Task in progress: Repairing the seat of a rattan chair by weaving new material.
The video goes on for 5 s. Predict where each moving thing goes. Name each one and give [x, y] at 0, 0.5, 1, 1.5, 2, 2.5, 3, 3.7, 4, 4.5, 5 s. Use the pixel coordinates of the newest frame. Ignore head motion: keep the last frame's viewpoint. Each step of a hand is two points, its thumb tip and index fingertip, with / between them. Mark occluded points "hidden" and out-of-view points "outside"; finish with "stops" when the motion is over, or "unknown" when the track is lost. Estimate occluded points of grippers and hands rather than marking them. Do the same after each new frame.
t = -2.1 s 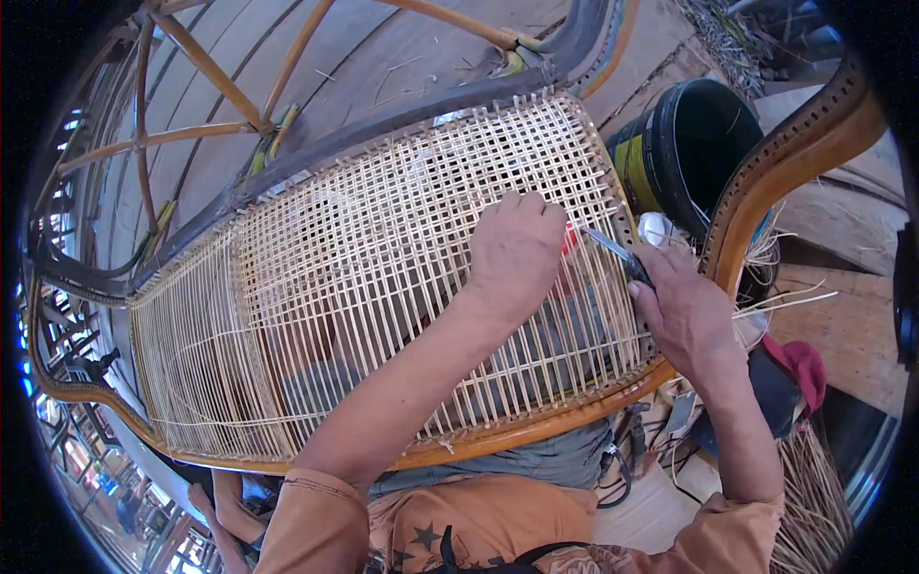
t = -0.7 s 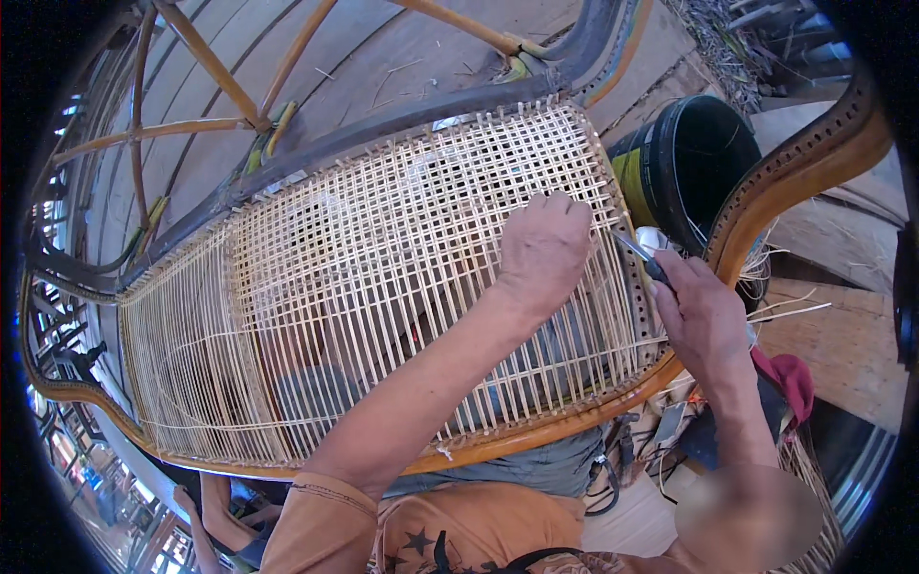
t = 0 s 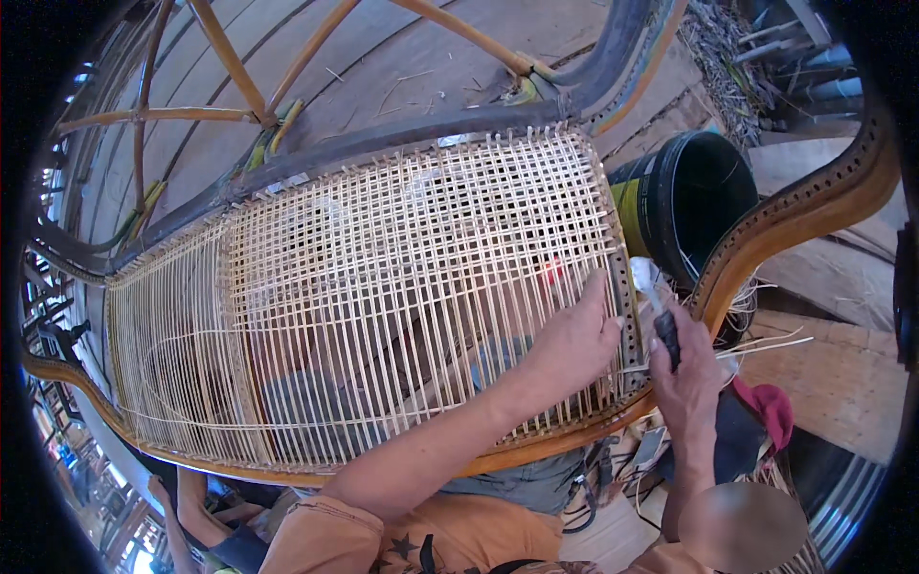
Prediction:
black-handled knife: [662, 319] [660, 309] [626, 273] [623, 263] [620, 255] [639, 234] [633, 289] [596, 296] [597, 290] [628, 336] [602, 253]
left hand: [610, 320]/[595, 273] [627, 319]/[600, 268] [619, 317]/[602, 262] [621, 321]/[602, 265] [620, 322]/[603, 266] [625, 321]/[608, 268] [534, 360]/[541, 343] [532, 285]/[532, 274] [532, 279]/[533, 269] [572, 402]/[583, 351] [541, 425]/[550, 378]
right hand: [658, 342]/[672, 303] [660, 333]/[670, 296] [639, 302]/[649, 281] [635, 286]/[647, 274] [627, 280]/[641, 264] [644, 254]/[653, 244] [654, 303]/[659, 282] [616, 321]/[632, 301] [613, 312]/[624, 297] [661, 347]/[660, 325] [615, 263]/[637, 265]

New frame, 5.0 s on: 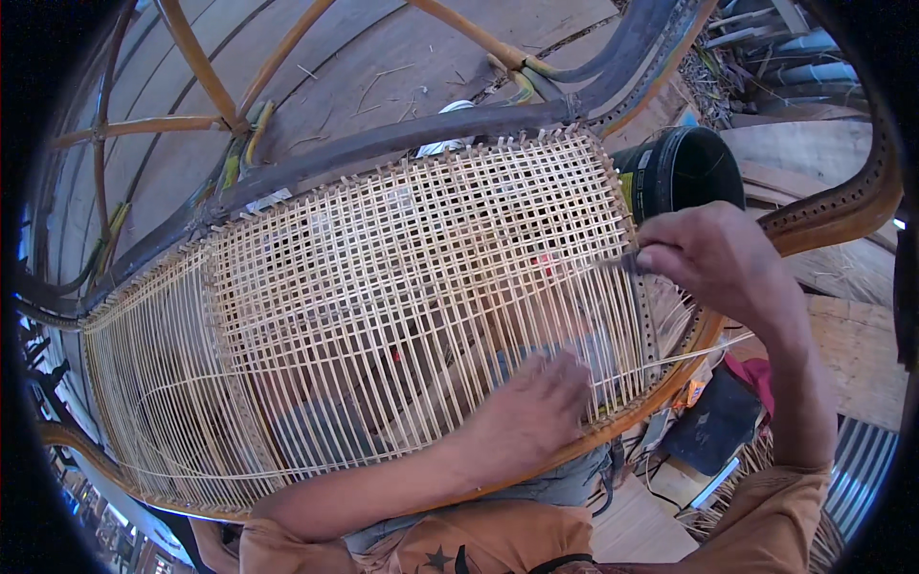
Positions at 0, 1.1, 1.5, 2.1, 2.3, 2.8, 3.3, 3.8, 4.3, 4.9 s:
black-handled knife: [629, 263] [623, 310] [572, 372] [484, 316] [438, 334] [363, 352] [310, 359] [643, 314] [602, 346] [607, 292]
long thin rattan strand: [227, 373] [239, 374] [240, 367] [237, 366] [239, 364] [242, 362] [244, 365] [232, 370] stops
left hand: [570, 428]/[573, 381] [237, 371]/[225, 375] [235, 364]/[226, 372] [233, 362]/[230, 372] [236, 360]/[237, 367] [242, 355]/[237, 368] [245, 358]/[241, 366] [394, 328]/[388, 318] [522, 294]/[525, 284] [525, 285]/[525, 281]
right hand: [644, 273]/[660, 272] [648, 339]/[650, 323] [598, 353]/[603, 341] [518, 344]/[539, 334] [477, 347]/[486, 328] [385, 363]/[399, 349] [338, 366]/[354, 349] [680, 313]/[678, 288] [632, 319]/[651, 316] [625, 284]/[644, 289]

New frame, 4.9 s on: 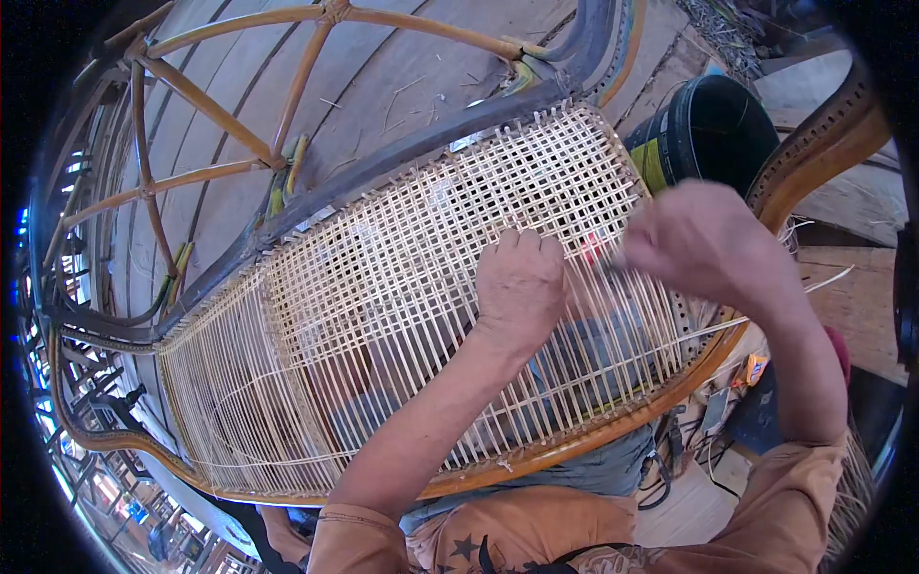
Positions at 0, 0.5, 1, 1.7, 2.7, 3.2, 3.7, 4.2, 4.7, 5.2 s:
black-handled knife: [615, 263] [622, 200] [625, 238] [628, 258] [549, 276] [541, 279] [611, 301] [616, 317] [591, 308] [597, 308]
left hand: [550, 267]/[548, 263] [637, 431]/[648, 350] [645, 433]/[656, 346] [603, 394]/[607, 351] [499, 302]/[505, 291] [494, 295]/[503, 287] [513, 292]/[515, 284] [505, 290]/[508, 284] [519, 284]/[518, 281] [534, 278]/[533, 270]
right hand: [629, 252]/[658, 255] [646, 218]/[668, 220] [640, 229]/[659, 228] [651, 254]/[674, 248] [575, 277]/[592, 275] [575, 279]/[587, 274] [644, 312]/[642, 298] [619, 354]/[627, 320] [603, 338]/[606, 310] [609, 334]/[611, 315]

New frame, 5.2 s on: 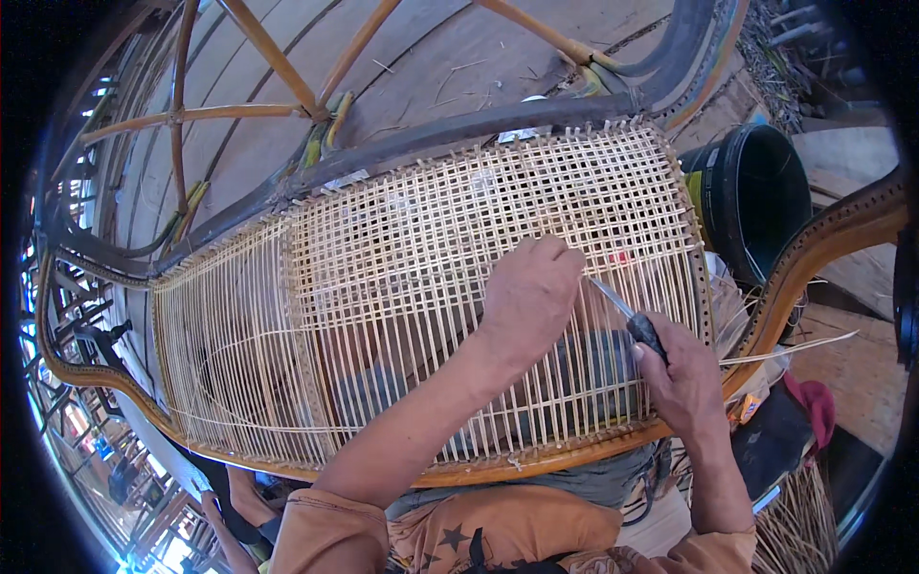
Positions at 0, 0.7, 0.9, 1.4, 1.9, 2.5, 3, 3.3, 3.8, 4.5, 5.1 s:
black-handled knife: [632, 319] [656, 312] [635, 302] [601, 320] [584, 323] [603, 318] [596, 306] [601, 304] [678, 346] [610, 279] [669, 255]
left hand: [574, 278]/[575, 270] [589, 319]/[588, 290] [603, 393]/[594, 326] [527, 318]/[529, 300] [519, 295]/[520, 287] [530, 290]/[541, 275] [533, 286]/[545, 276] [534, 281]/[544, 276] [601, 455]/[615, 394] [599, 469]/[613, 407] [592, 470]/[608, 410]
right hand: [639, 346]/[643, 328] [663, 331]/[667, 310] [646, 330]/[649, 309] [612, 341]/[619, 330] [592, 347]/[611, 339] [610, 343]/[620, 329] [606, 330]/[622, 317] [614, 328]/[628, 311] [687, 350]/[702, 334] [630, 292]/[643, 279] [673, 258]/[683, 249]

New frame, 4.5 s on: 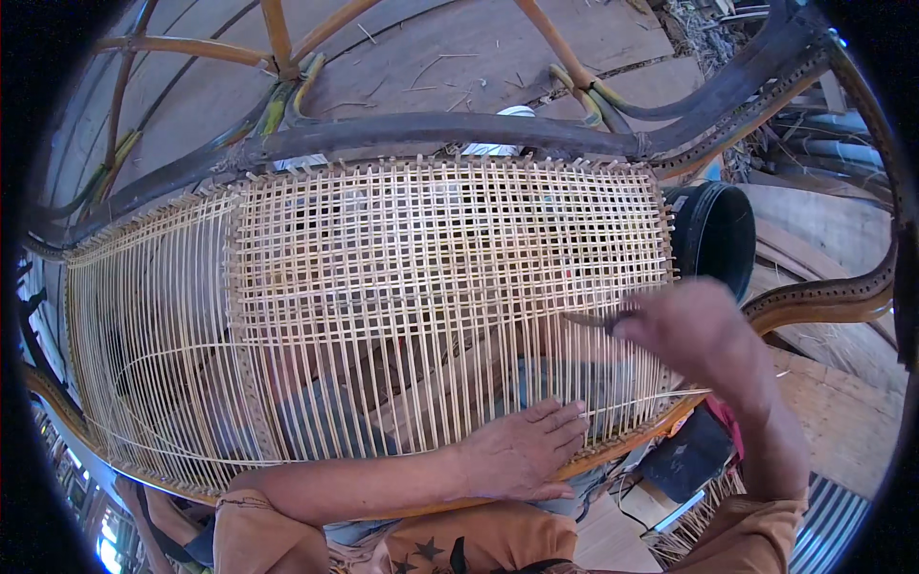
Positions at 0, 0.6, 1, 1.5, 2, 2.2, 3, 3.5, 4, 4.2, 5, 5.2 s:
black-handled knife: [609, 323] [662, 306] [622, 329] [670, 344] [651, 357] [638, 350] [539, 388] [541, 318] [524, 364] [535, 299] [438, 359] [425, 348]
left hand: [572, 489]/[576, 430] [566, 490]/[572, 433] [572, 468]/[574, 431] [556, 292]/[555, 286] [581, 445]/[580, 399] [563, 477]/[565, 442] [429, 382]/[414, 356] [442, 373]/[414, 332] [435, 367]/[405, 324] [433, 374]/[404, 332] [366, 381]/[339, 341] [331, 377]/[302, 337]
right hand: [631, 339]/[638, 326] [667, 311]/[672, 302] [636, 349]/[640, 333] [672, 369]/[672, 351] [671, 374]/[664, 344] [668, 330]/[666, 321] [567, 354]/[569, 350] [579, 321]/[570, 314] [553, 346]/[551, 332] [575, 314]/[565, 299] [470, 363]/[470, 348] [455, 353]/[458, 342]

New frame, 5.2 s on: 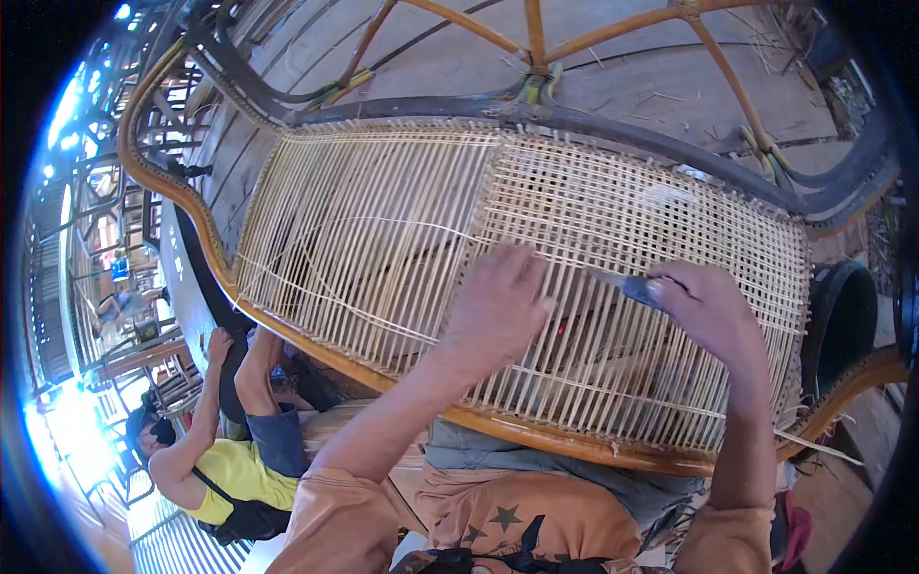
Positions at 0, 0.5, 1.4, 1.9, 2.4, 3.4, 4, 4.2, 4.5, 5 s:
black-handled knife: [630, 287] [565, 269] [606, 230] [689, 351] [716, 308] [769, 456] [702, 500] hidden hidden hidden
large black scissors: [657, 536] [657, 536] [657, 536] [657, 536] [657, 536] [657, 536] [657, 536] [657, 536] [651, 547] [627, 548]
long thin rattan strand: [474, 240] [474, 240] [473, 235] [475, 238] [475, 238] [475, 238] [475, 238] [475, 238] [452, 220] [477, 231]
left hand: [538, 294]/[530, 252] [468, 238]/[453, 237] [465, 226]/[453, 236] [568, 354]/[563, 333] [665, 310]/[659, 282] [671, 290]/[652, 246] [648, 305]/[637, 283] [558, 288]/[549, 266] [449, 208]/[447, 195] [471, 227]/[467, 219]
right hand: [654, 293]/[652, 295] [596, 272]/[605, 285] [650, 243]/[639, 239] [711, 341]/[716, 347] [725, 325]/[718, 315] [754, 483]/[754, 464] [686, 517]/[695, 511] [652, 508]/[666, 499] [654, 532]/[659, 527] [668, 484]/[661, 451]

